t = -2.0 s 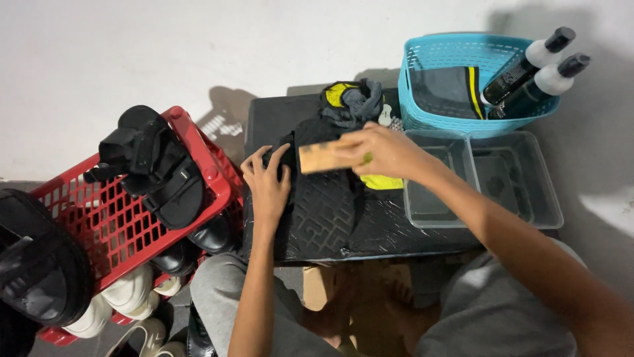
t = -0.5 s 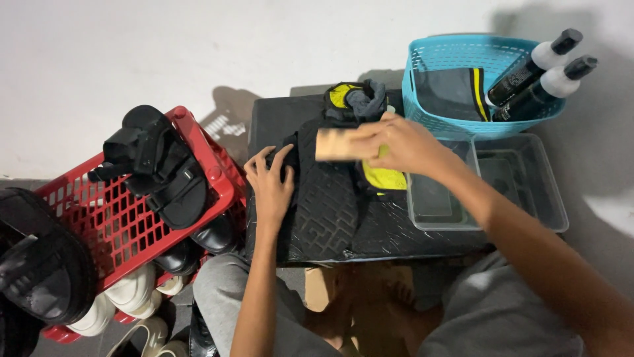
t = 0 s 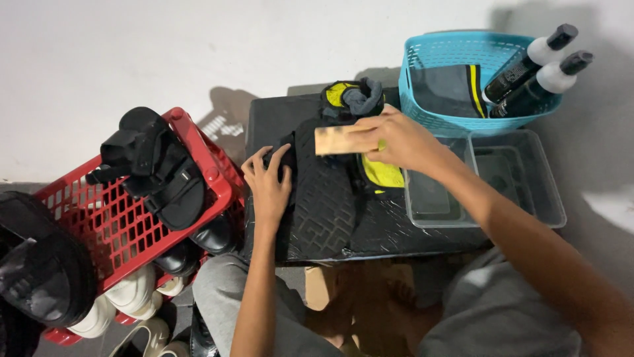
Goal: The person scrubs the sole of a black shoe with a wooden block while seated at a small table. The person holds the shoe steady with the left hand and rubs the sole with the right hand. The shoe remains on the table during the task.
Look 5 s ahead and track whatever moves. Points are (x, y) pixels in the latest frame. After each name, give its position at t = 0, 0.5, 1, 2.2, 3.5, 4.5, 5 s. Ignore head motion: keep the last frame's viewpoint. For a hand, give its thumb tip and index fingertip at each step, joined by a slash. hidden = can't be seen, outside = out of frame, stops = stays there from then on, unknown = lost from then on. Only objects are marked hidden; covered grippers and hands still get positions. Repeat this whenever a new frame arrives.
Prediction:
wooden shoe brush: (347, 140) (349, 146) (350, 147) (353, 140) (354, 155) (357, 139) (364, 141)
right hand: (370, 155)/(359, 145) (366, 159)/(360, 145) (367, 164)/(357, 142) (370, 153)/(356, 123) (376, 165)/(354, 139) (377, 152)/(355, 128) (380, 155)/(366, 126)

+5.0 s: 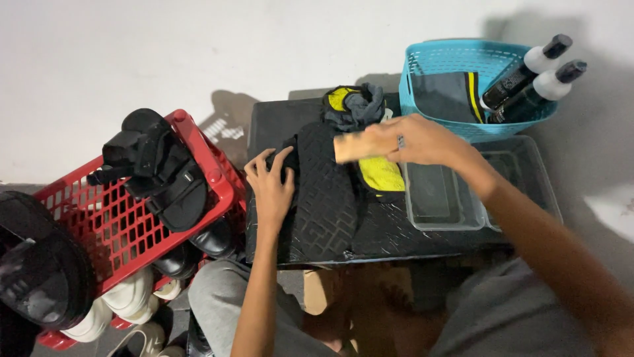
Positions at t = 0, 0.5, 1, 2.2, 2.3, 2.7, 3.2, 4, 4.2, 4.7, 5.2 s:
wooden shoe brush: (366, 145) (362, 156) (363, 158) (359, 158) (359, 156) (362, 153) (361, 149) (360, 158) (362, 149) (359, 157) (363, 149)
right hand: (382, 159)/(368, 130) (384, 174)/(371, 148) (375, 175)/(360, 149) (361, 177)/(353, 144) (361, 175)/(353, 143) (362, 168)/(354, 144) (360, 162)/(359, 141) (360, 172)/(353, 153) (366, 165)/(369, 147) (361, 177)/(352, 156) (364, 164)/(355, 142)

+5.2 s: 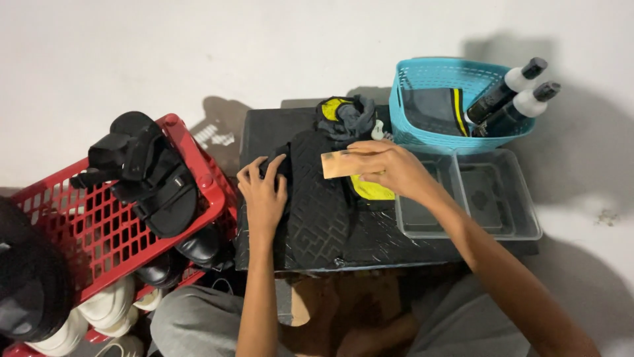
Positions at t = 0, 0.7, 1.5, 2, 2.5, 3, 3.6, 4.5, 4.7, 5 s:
wooden shoe brush: (353, 163) (352, 163) (350, 158) (349, 163) (338, 162) (337, 164) (321, 173) (325, 169) (321, 172) (326, 168)
right hand: (354, 177)/(345, 155) (350, 183)/(342, 161) (351, 174)/(339, 156) (351, 182)/(340, 162) (342, 182)/(330, 163) (338, 181)/(337, 159) (315, 192)/(323, 167) (319, 183)/(323, 159) (317, 187)/(324, 161) (321, 181)/(328, 158)

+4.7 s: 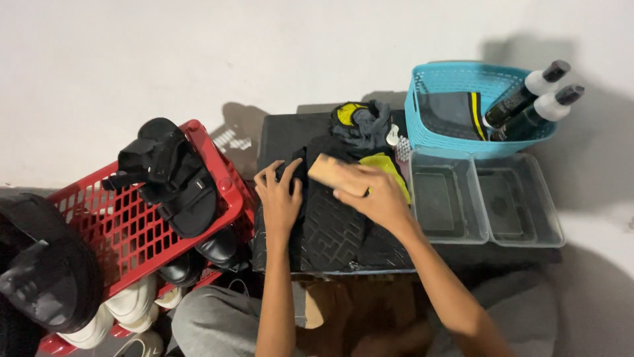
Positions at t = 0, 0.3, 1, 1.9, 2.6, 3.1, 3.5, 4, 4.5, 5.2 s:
wooden shoe brush: (338, 176) (342, 171) (343, 172) (351, 177) (360, 171) (357, 174) (358, 177) (360, 176) (350, 173) (344, 177)
right hand: (333, 190)/(340, 164) (337, 184)/(345, 162) (339, 187)/(343, 164) (347, 193)/(352, 169) (355, 186)/(360, 163) (354, 191)/(356, 167) (357, 192)/(357, 167) (357, 191)/(356, 164) (346, 187)/(348, 161) (341, 191)/(345, 165)

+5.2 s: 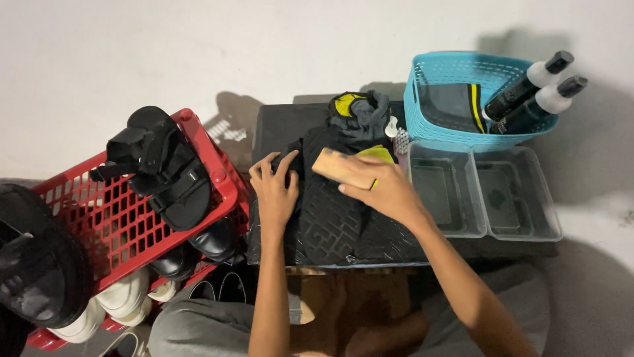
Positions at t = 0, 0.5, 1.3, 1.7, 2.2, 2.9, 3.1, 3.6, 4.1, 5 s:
right hand: (339, 183)/(343, 157) (338, 174)/(347, 152) (322, 182)/(331, 159) (331, 181)/(336, 157) (332, 195)/(338, 164) (340, 190)/(340, 164) (340, 178)/(343, 155) (342, 195)/(339, 164) (348, 185)/(350, 164) (343, 185)/(346, 157)

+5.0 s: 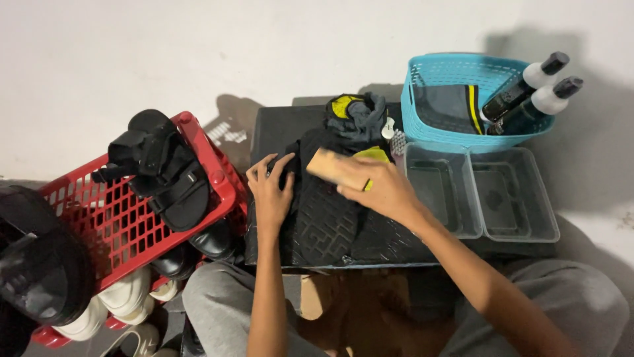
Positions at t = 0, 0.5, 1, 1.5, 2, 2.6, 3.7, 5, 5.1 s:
wooden shoe brush: (338, 171) (336, 165) (332, 168) (338, 172) (343, 168) (347, 165) (348, 162) (344, 168) (345, 170)

